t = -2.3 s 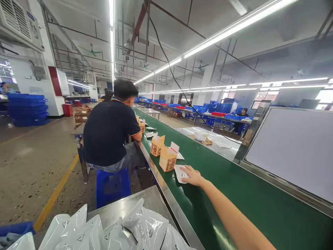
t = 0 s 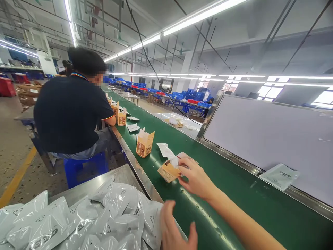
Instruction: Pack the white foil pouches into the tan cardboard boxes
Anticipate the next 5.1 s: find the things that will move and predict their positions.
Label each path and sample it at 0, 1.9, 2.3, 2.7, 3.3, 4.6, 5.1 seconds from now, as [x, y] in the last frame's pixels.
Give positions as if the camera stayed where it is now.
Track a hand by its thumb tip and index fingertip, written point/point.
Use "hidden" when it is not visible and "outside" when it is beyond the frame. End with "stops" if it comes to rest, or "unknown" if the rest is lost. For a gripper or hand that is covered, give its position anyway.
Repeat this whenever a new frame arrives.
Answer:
tan cardboard box: [145, 144] [145, 144] [145, 144] [145, 144] [196, 200] [225, 223] outside
white foil pouch: [165, 150] [165, 150] [165, 150] [199, 179] [282, 231] hidden hidden

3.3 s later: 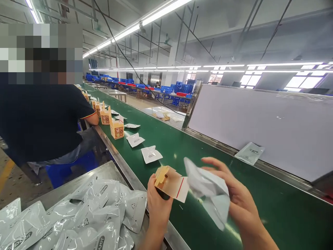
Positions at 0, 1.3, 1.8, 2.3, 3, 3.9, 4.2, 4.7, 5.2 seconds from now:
tan cardboard box: [168, 183] [192, 197] [229, 214] [285, 239] hidden hidden hidden hidden hidden
tan cardboard box: [117, 129] [117, 129] [117, 129] [117, 129] [136, 149] [162, 168] [163, 165] hidden hidden
white foil pouch: [151, 154] [151, 154] [151, 154] [151, 154] [195, 191] hidden hidden hidden hidden
tan cardboard box: [106, 117] [106, 117] [106, 117] [106, 117] [106, 117] [106, 117] [106, 117] [106, 117] [131, 141]
left hand: [170, 190]/[154, 176] [192, 221]/[188, 208] [201, 236]/[193, 223] [194, 232]/[196, 228] [138, 154]/[123, 143] [152, 175]/[153, 160] [155, 179]/[153, 157] [135, 169]/[133, 164] [131, 152]/[119, 142]
right hand: [212, 189]/[204, 176] [190, 198]/[193, 205] unknown

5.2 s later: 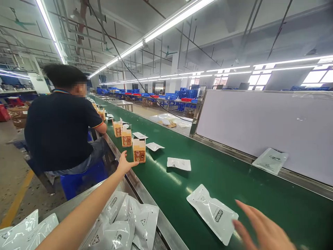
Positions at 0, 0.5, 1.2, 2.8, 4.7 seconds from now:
tan cardboard box: [139, 152] [148, 155] hidden hidden hidden
white foil pouch: [213, 212] [210, 201] [185, 196] hidden hidden
tan cardboard box: [126, 138] [126, 138] [126, 138] [151, 157] hidden
white foil pouch: [155, 147] [155, 147] [155, 147] [155, 147] [215, 187]
left hand: [139, 162]/[127, 152] [147, 162]/[143, 150] [174, 197]/[175, 181] [152, 162]/[148, 149] unknown

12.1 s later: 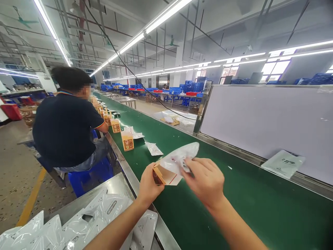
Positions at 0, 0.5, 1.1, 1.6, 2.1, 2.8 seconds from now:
tan cardboard box: [164, 175] [175, 184] [204, 221] outside outside hidden
white foil pouch: [180, 158] [198, 183] hidden hidden hidden hidden
tan cardboard box: [127, 141] [127, 141] [127, 141] [127, 141] [127, 141] [153, 161]
white foil pouch: [153, 149] [153, 149] [153, 149] [153, 149] [153, 149] [188, 165]
left hand: [160, 182]/[157, 165] [171, 194]/[165, 174] [188, 226]/[197, 205] [176, 221]/[174, 197] [138, 174]/[127, 162] [149, 174]/[146, 158]
right hand: [188, 165]/[188, 164] [204, 193]/[200, 193] outside/[206, 249] outside [263, 234]/[253, 224] [196, 174]/[196, 170]

